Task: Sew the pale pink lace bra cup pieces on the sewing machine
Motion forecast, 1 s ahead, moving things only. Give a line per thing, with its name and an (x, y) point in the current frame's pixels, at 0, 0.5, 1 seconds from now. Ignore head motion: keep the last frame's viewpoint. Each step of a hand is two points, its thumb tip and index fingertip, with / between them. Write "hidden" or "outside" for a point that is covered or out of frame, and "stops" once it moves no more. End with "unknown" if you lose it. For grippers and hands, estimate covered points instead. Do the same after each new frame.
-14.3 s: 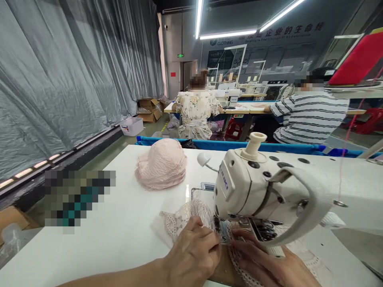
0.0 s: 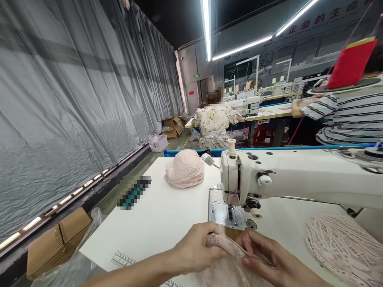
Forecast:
pale pink lace bra cup: (226, 263) (233, 271) (234, 253)
left hand: (223, 254)/(222, 245) (232, 265)/(257, 244) (243, 267)/(237, 242)
right hand: (239, 250)/(256, 260) outside/(240, 265) (247, 245)/(257, 260)

